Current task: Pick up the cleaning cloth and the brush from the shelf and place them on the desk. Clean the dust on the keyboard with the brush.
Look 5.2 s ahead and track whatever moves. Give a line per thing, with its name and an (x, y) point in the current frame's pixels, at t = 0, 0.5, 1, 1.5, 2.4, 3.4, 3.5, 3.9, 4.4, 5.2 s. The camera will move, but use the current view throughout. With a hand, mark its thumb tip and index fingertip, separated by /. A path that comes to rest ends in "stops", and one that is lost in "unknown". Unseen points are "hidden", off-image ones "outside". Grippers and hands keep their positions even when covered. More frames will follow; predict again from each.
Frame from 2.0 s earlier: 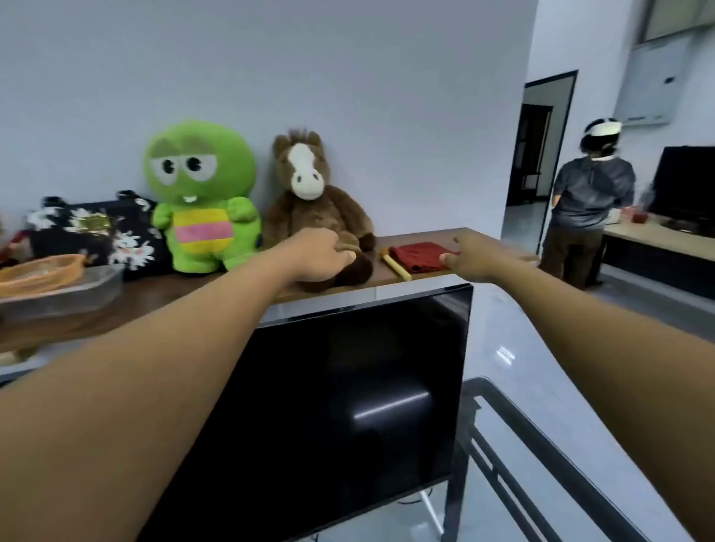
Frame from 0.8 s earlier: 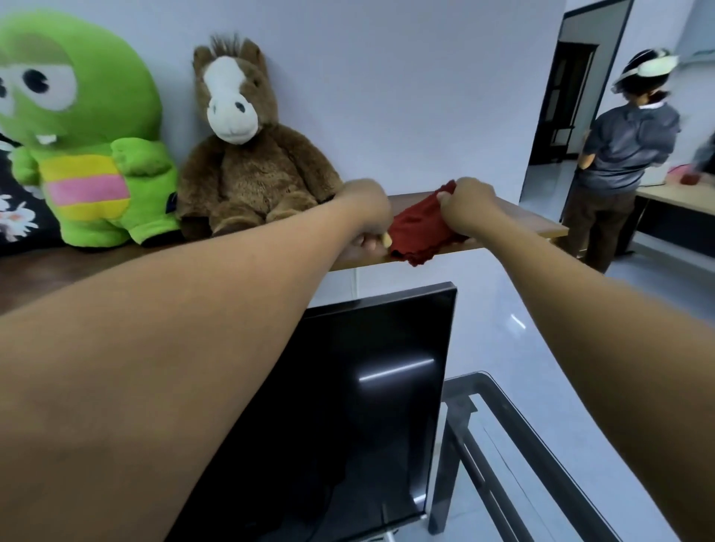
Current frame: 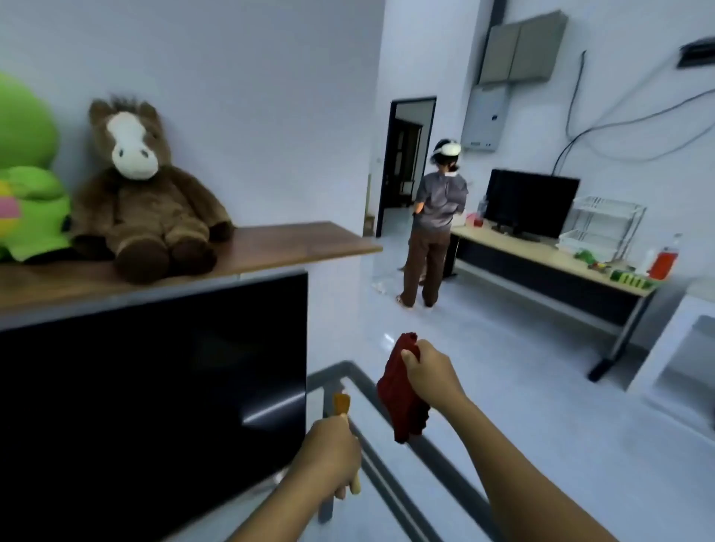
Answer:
red cleaning cloth: (402, 389) (354, 514) outside (390, 539) stops
small brush with yellow handle: (346, 436) outside outside outside outside outside outside outside outside outside
left hand: (344, 438)/(343, 439) outside outside outside outside outside outside outside outside outside
right hand: (406, 348)/(412, 356) (359, 473)/(366, 484) (397, 518)/(406, 516) outside/(331, 530) outside outside outside outside outside outside

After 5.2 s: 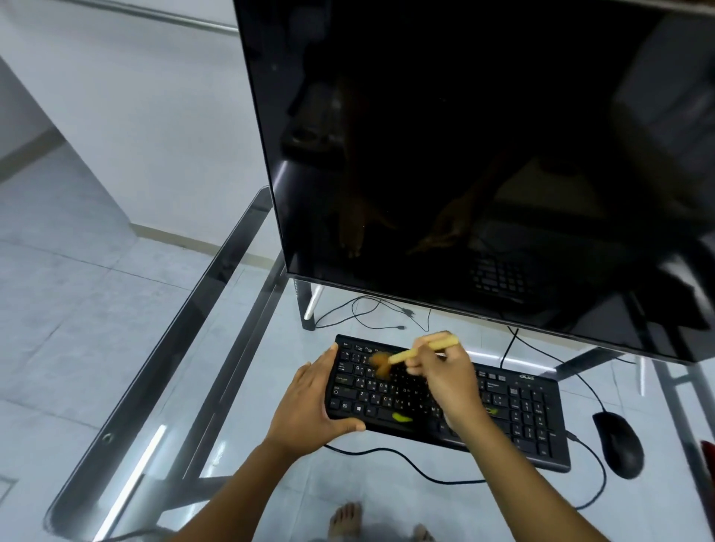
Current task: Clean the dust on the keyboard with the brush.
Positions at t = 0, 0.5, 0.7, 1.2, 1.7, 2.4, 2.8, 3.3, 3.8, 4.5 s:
small brush with yellow handle: (412, 352) (374, 341) (391, 329) (400, 364) (423, 374) (482, 376) (473, 426) (468, 386) (496, 391) (568, 412)
left hand: (370, 424)/(338, 342) (370, 422)/(334, 342) (369, 423)/(336, 343) (369, 423)/(336, 342) (370, 425)/(339, 343) (412, 417)/(396, 354) (429, 441)/(413, 349) (423, 439)/(409, 352) (422, 435)/(412, 348) (486, 450)/(484, 361)
right hand: (421, 345)/(416, 347) (382, 339)/(377, 341) (397, 331)/(391, 332) (406, 366)/(400, 365) (430, 373)/(421, 372) (482, 383)/(475, 382) (485, 415)/(477, 420) (479, 385)/(471, 386) (509, 391)/(504, 392) (582, 414)/(573, 415)

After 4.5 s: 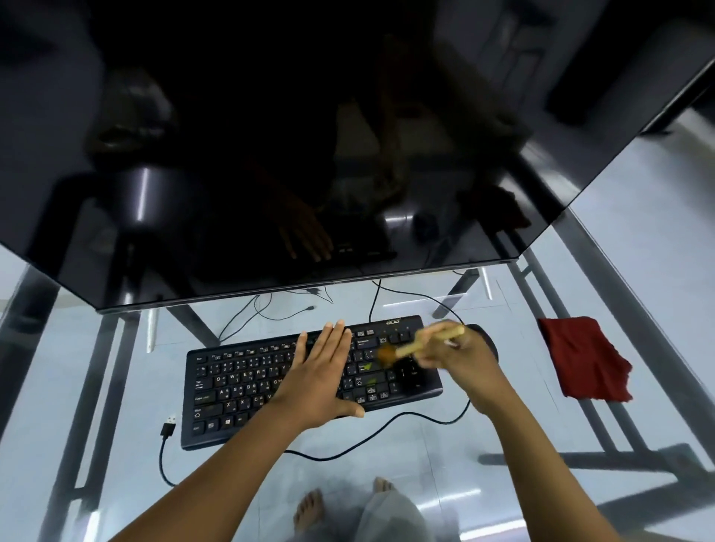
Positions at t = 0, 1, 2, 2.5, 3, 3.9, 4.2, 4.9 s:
small brush with yellow handle: (419, 344) (433, 373) (415, 330) (446, 342) (438, 352) (376, 334) (346, 373) (315, 342)
left hand: (366, 407)/(346, 324) (366, 407)/(330, 323) (367, 410)/(332, 325) (368, 409)/(332, 324) (367, 408)/(332, 324) (345, 408)/(305, 328) (336, 412)/(301, 334) (299, 413)/(249, 343)
right hand: (432, 341)/(426, 344) (447, 356)/(443, 361) (423, 326)/(416, 331) (453, 338)/(447, 340) (445, 341)/(437, 350) (392, 339)/(383, 338) (357, 356)/(347, 365) (320, 345)/(308, 348)

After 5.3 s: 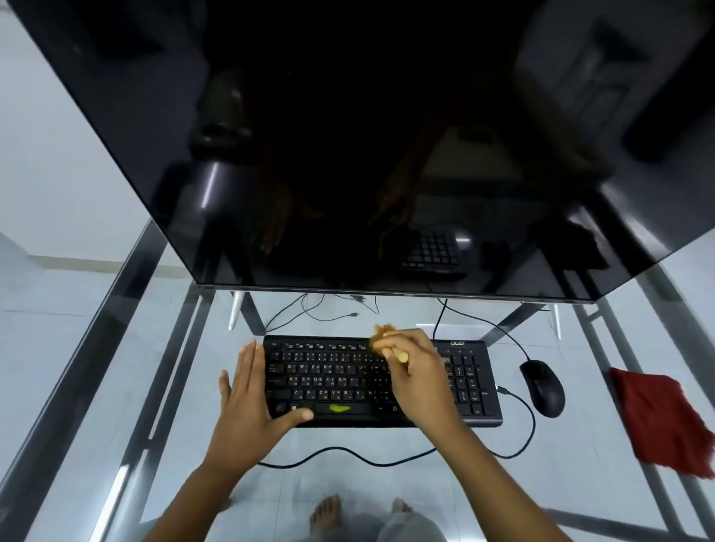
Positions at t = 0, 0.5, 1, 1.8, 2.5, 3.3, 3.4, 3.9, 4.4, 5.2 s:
small brush with yellow handle: (389, 346) (325, 378) (322, 372) (294, 332) (334, 365) (350, 345) (360, 354) (408, 359) (420, 361) (497, 357)
left hand: (314, 408)/(263, 341) (305, 429)/(263, 363) (299, 421)/(258, 361) (301, 420)/(253, 359) (300, 421)/(253, 360) (298, 417)/(261, 360) (296, 409)/(264, 359) (375, 412)/(344, 331) (399, 423)/(369, 337) (454, 424)/(414, 339)
right hand: (390, 353)/(376, 353) (331, 374)/(321, 377) (326, 361)/(320, 366) (296, 328)/(287, 334) (335, 372)/(322, 370) (358, 339)/(351, 343) (365, 349)/(358, 351) (412, 363)/(398, 363) (425, 357)/(419, 359) (503, 354)/(500, 359)

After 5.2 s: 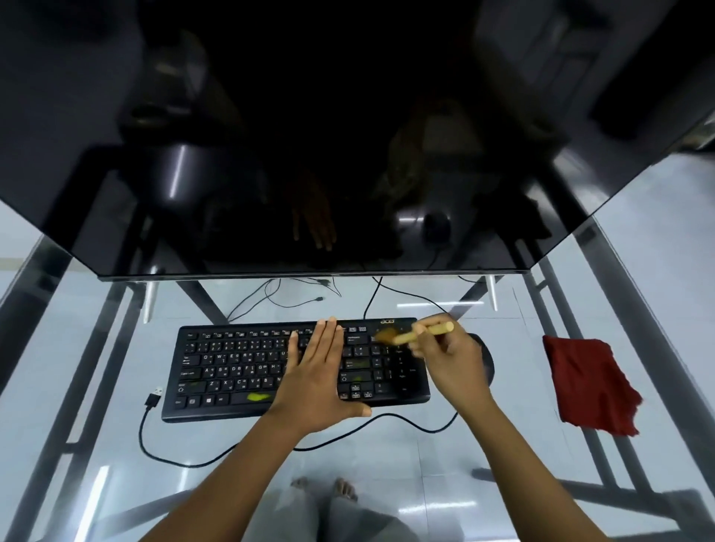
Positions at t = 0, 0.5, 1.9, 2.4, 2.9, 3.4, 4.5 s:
small brush with yellow handle: (413, 333) (420, 355) (431, 326) (447, 354) (417, 319) (378, 323) (293, 352)
left hand: (375, 404)/(337, 320) (373, 406)/(338, 321) (371, 407)/(337, 322) (371, 404)/(337, 320) (369, 404)/(339, 319) (335, 395)/(304, 321) (231, 400)/(167, 357)
right hand: (420, 330)/(416, 334) (425, 342)/(424, 350) (431, 321)/(422, 330) (447, 353)/(439, 356) (414, 319)/(405, 323) (379, 321)/(367, 324) (299, 329)/(295, 335)

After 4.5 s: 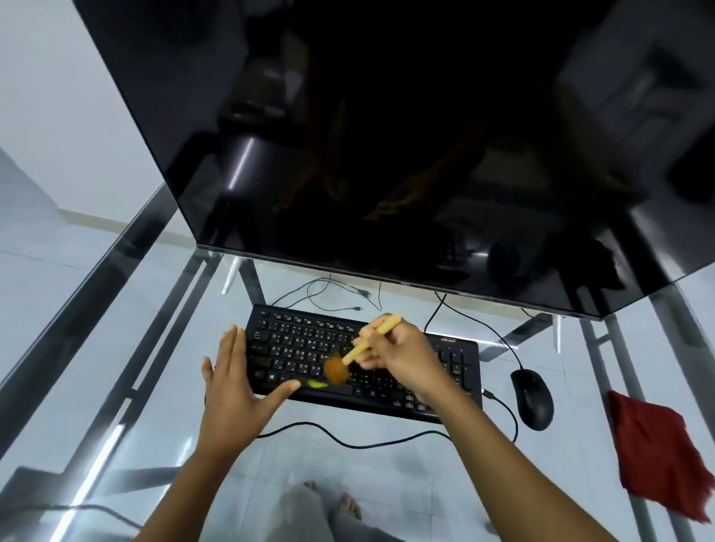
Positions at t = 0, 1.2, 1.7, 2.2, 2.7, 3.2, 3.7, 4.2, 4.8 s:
small brush with yellow handle: (362, 348) (271, 311) (275, 363) (321, 319) (308, 316) (343, 341) (368, 345) (392, 363) (409, 342)
left hand: (297, 380)/(243, 328) (295, 389)/(235, 336) (296, 391)/(236, 336) (298, 391)/(237, 336) (298, 391)/(238, 336) (297, 391)/(239, 337) (297, 392)/(241, 338) (304, 381)/(244, 330) (392, 403)/(363, 318)
right hand: (372, 327)/(366, 332) (276, 299)/(269, 307) (273, 359)/(266, 364) (326, 312)/(317, 316) (310, 309)/(305, 313) (348, 338)/(337, 339) (376, 337)/(369, 339) (399, 354)/(395, 356) (416, 331)/(410, 337)

